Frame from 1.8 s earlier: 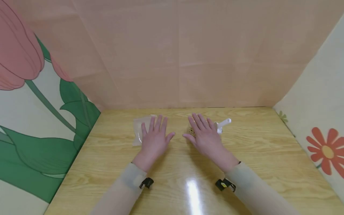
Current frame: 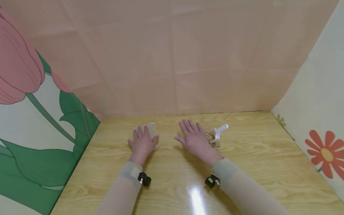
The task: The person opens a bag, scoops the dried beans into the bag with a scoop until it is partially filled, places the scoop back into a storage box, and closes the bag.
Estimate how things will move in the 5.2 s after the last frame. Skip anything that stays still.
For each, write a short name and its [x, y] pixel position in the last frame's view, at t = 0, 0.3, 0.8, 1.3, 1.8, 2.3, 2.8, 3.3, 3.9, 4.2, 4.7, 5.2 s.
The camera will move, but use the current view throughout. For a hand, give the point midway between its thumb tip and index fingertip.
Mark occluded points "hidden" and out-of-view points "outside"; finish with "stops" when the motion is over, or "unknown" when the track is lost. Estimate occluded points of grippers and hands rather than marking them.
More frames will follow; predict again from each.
clear plastic zip bag: [150, 129] [150, 129] [153, 131] [160, 135] [167, 136] [171, 138] [173, 138] [172, 135] [174, 133] [176, 131] [176, 131] [176, 128]
left hand: [158, 131] [158, 132] [158, 133] [164, 135] [170, 139] [173, 142] [174, 143] [172, 141] [180, 135] [182, 135] [184, 135] [186, 137]
right hand: [184, 130] [184, 130] [184, 130] [184, 128] [188, 124] [188, 127] [188, 133] [189, 136] [187, 134] [189, 132] [188, 133] [186, 135]

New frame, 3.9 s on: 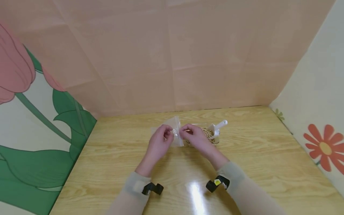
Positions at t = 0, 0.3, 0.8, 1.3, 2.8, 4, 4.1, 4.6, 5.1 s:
left hand: [179, 133] [181, 133] [183, 133] [185, 135] [184, 138] [176, 136] [175, 136] [172, 136] [166, 136]

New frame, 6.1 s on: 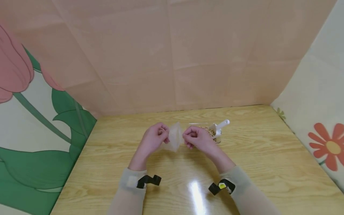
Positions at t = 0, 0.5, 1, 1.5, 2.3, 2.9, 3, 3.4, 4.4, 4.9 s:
right hand: [190, 137] [189, 136] [201, 129] [216, 121] [224, 122] [224, 125] [224, 126] [225, 127] [232, 124] [230, 128]

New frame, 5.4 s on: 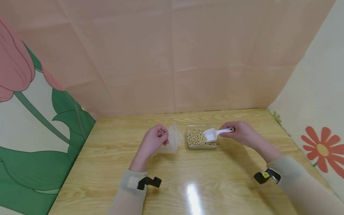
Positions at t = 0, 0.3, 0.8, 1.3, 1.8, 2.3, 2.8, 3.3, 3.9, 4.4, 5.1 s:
white plastic scoop: [214, 134] [212, 134] [210, 135] [210, 135] [210, 135] [210, 133] [212, 133] [213, 131] [203, 130] [191, 131] [188, 133]
right hand: [226, 133] [223, 134] [221, 136] [220, 136] [221, 135] [223, 134] [226, 134] [228, 132] [218, 130] [205, 131] [201, 132]

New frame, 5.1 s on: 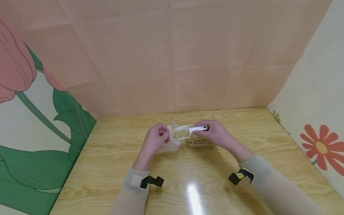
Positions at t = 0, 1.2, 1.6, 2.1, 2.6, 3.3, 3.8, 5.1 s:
white plastic scoop: [187, 131] [187, 131] [195, 129] [210, 127] [218, 129] [219, 130] [215, 131] [207, 134]
right hand: [200, 131] [200, 130] [209, 129] [225, 128] [232, 130] [232, 130] [227, 131] [217, 135]

